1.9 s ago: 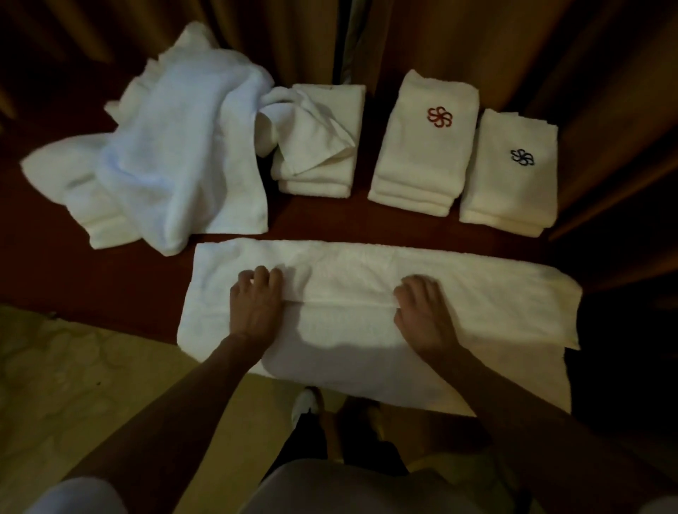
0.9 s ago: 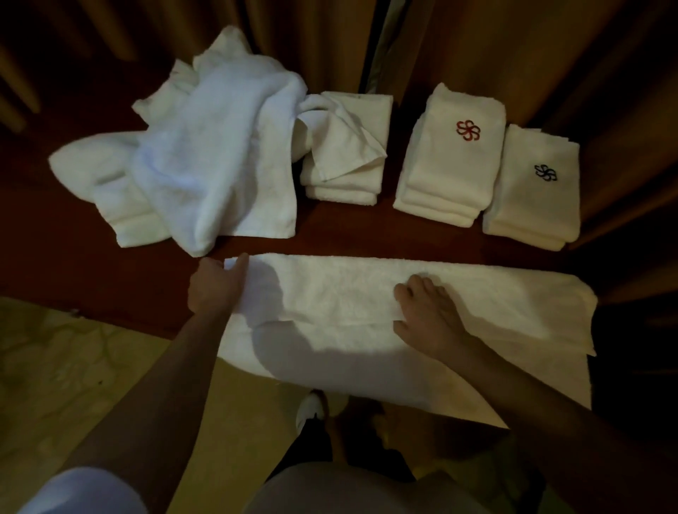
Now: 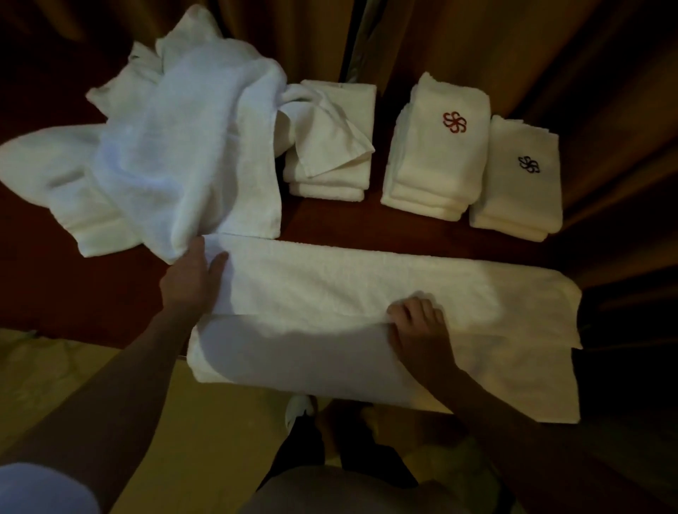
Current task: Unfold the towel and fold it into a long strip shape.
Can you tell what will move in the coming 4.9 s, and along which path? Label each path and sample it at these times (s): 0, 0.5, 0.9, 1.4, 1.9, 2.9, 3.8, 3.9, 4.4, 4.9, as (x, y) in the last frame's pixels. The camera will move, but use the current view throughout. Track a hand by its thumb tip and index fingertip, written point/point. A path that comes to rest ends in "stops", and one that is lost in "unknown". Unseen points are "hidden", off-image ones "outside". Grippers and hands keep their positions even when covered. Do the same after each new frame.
plain white towel: (381, 321) (385, 325) (384, 328) (365, 325) (367, 327) (373, 326) (384, 329) (385, 330) (400, 331) (387, 324)
left hand: (224, 252)/(203, 250) (224, 270)/(199, 251) (288, 279)/(258, 250) (367, 325)/(349, 283) (356, 345)/(365, 317) (387, 340)/(371, 309) (392, 337)/(371, 306) (393, 337)/(372, 306) (413, 328)/(394, 301) (316, 288)/(298, 253)
right hand: (397, 316)/(399, 313) (406, 321)/(412, 317) (411, 337)/(420, 313) (508, 343)/(506, 323) (548, 347)/(540, 329) (564, 285)/(548, 294) (559, 286)/(561, 290) (557, 294)/(568, 289) (507, 312)/(507, 287) (394, 297)/(404, 271)

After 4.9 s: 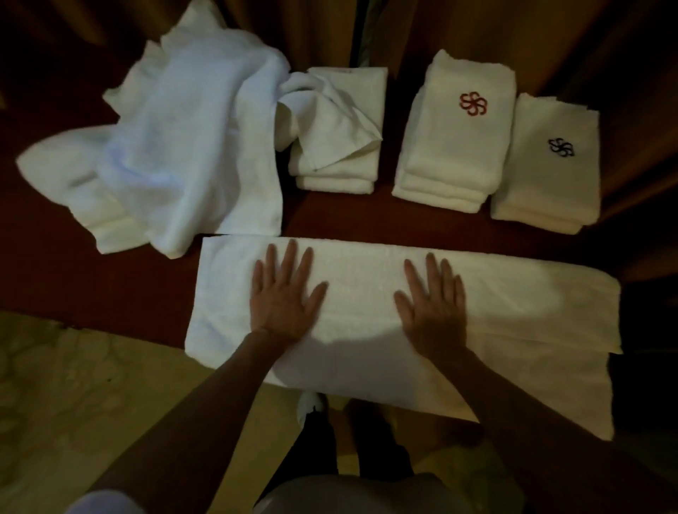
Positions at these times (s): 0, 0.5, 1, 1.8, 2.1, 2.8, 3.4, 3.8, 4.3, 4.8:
plain white towel: (394, 322) (377, 318) (366, 306) (371, 308) (381, 311) (379, 314) (374, 312) (376, 313) (383, 317) (382, 316)
left hand: (320, 284)/(303, 248) (241, 260)/(223, 230) (260, 257)/(250, 228) (281, 325)/(296, 279) (299, 317)/(277, 282) (293, 321)/(272, 287) (478, 369)/(475, 330) (469, 373)/(465, 331) (472, 373)/(466, 330) (489, 402)/(481, 352)
right hand: (402, 294)/(414, 266) (383, 304)/(403, 276) (459, 308)/(458, 294) (563, 342)/(563, 321) (571, 340)/(573, 320) (533, 331)/(539, 305) (586, 267)/(586, 287) (581, 261)/(579, 264) (580, 294)/(595, 301) (575, 340)/(585, 316)

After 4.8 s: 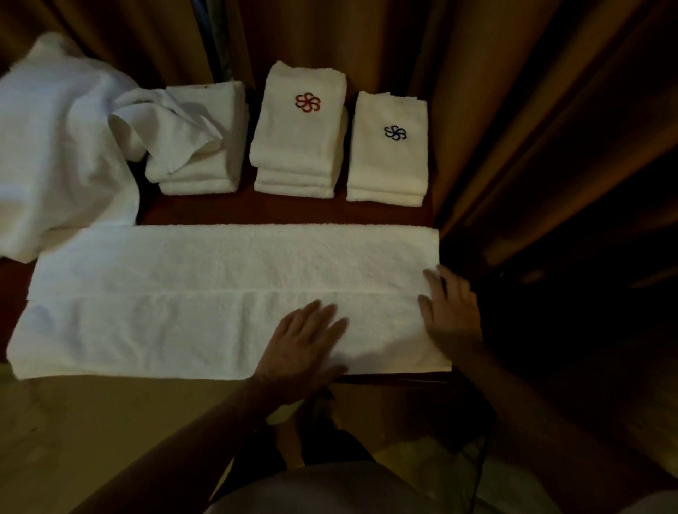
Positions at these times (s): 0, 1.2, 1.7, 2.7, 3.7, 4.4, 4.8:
plain white towel: (239, 299) (248, 282) (252, 282) (234, 278) (240, 277) (262, 275) (258, 270)
left hand: (343, 363)/(339, 319) (280, 289)/(270, 292) (231, 304)/(231, 299) (41, 329)/(43, 308) (55, 288)/(42, 269) (243, 273)/(241, 271) (231, 265)/(199, 281)
right hand: (423, 296)/(432, 275) (388, 298)/(386, 289) (300, 291)/(295, 280) (274, 284)/(273, 285) (280, 284)/(275, 282) (358, 291)/(353, 281) (401, 270)/(404, 270)

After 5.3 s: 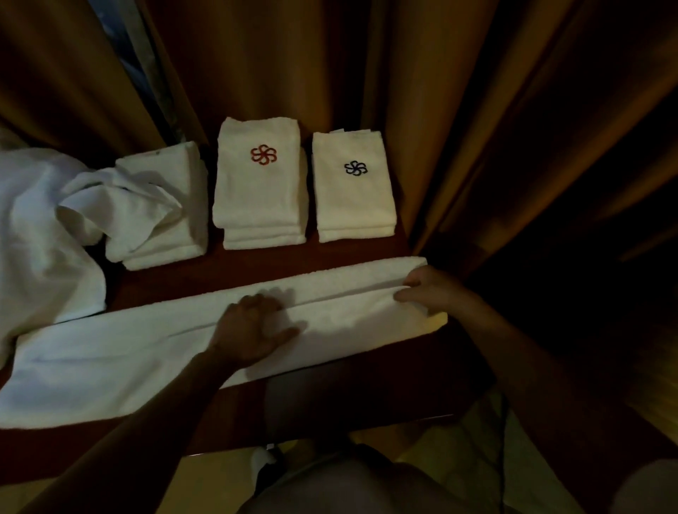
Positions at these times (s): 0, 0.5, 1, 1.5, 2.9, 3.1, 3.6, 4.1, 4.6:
plain white towel: (238, 336) (241, 339) (239, 337) (234, 333) (216, 338) (218, 351) (227, 363) (228, 358) (243, 366)
left hand: (302, 329)/(281, 306) (368, 304)/(360, 299) (372, 292)/(364, 289) (366, 271)/(361, 270) (325, 305)/(317, 308) (330, 315)/(322, 307) (326, 315)/(319, 305) (301, 317)/(291, 310) (297, 331)/(287, 321)
right hand: (394, 294)/(401, 290) (416, 296)/(420, 296) (410, 290)/(415, 285) (397, 289)/(408, 288) (350, 301)/(355, 289) (355, 317)/(359, 302) (355, 306)/(364, 306) (364, 304)/(380, 303) (321, 321)/(328, 320)

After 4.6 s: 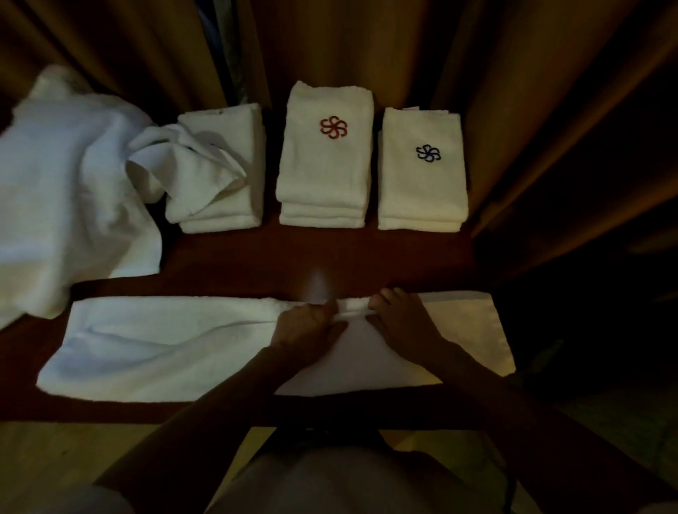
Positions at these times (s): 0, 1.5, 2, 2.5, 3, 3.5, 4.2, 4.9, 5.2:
plain white towel: (288, 347) (281, 341) (275, 353) (269, 351) (273, 351) (265, 352) (276, 349) (276, 350) (270, 350)
left hand: (347, 320)/(335, 307) (274, 306)/(267, 300) (217, 334)/(201, 336) (168, 341)/(165, 342) (106, 334)/(105, 333) (91, 328)/(83, 334) (91, 315)/(65, 317) (248, 328)/(243, 307) (272, 324)/(272, 304)
right hand: (371, 312)/(377, 312) (281, 320)/(291, 316) (281, 323)/(295, 318) (223, 318)/(229, 315) (222, 314)/(233, 311) (240, 311)/(257, 315) (247, 313)/(265, 311) (354, 314)/(372, 308) (389, 308)/(401, 306)

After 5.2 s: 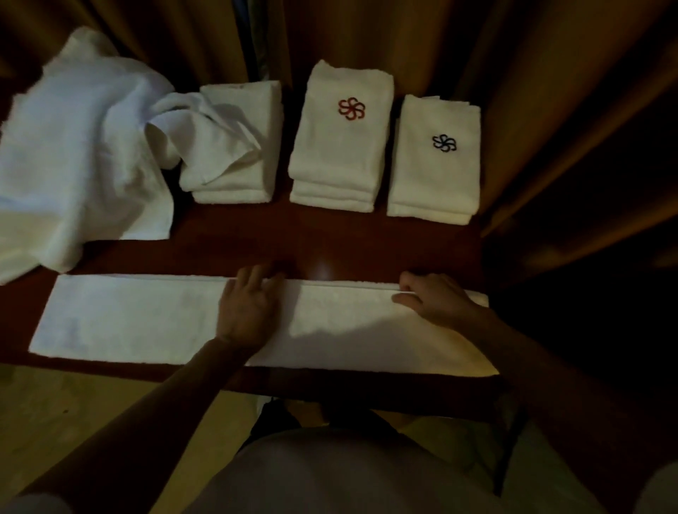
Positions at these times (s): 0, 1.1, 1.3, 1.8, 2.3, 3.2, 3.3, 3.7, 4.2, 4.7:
plain white towel: (270, 323) (280, 328) (280, 328) (283, 329) (278, 327) (276, 326) (275, 326) (287, 324) (286, 314) (280, 312)
left hand: (275, 298)/(277, 279) (380, 297)/(374, 289) (382, 294)/(373, 288) (382, 288)/(364, 283) (372, 289)/(355, 289) (328, 294)/(314, 294) (322, 293)/(310, 293) (275, 288)/(260, 291) (223, 278)/(216, 279) (168, 266)/(133, 276)
right hand: (392, 295)/(404, 294) (468, 293)/(476, 298) (476, 301)/(481, 308) (489, 297)/(487, 305) (480, 304)/(496, 315) (426, 305)/(432, 298) (418, 303)/(423, 293) (347, 296)/(349, 287) (242, 294)/(247, 283) (228, 294)/(239, 289)

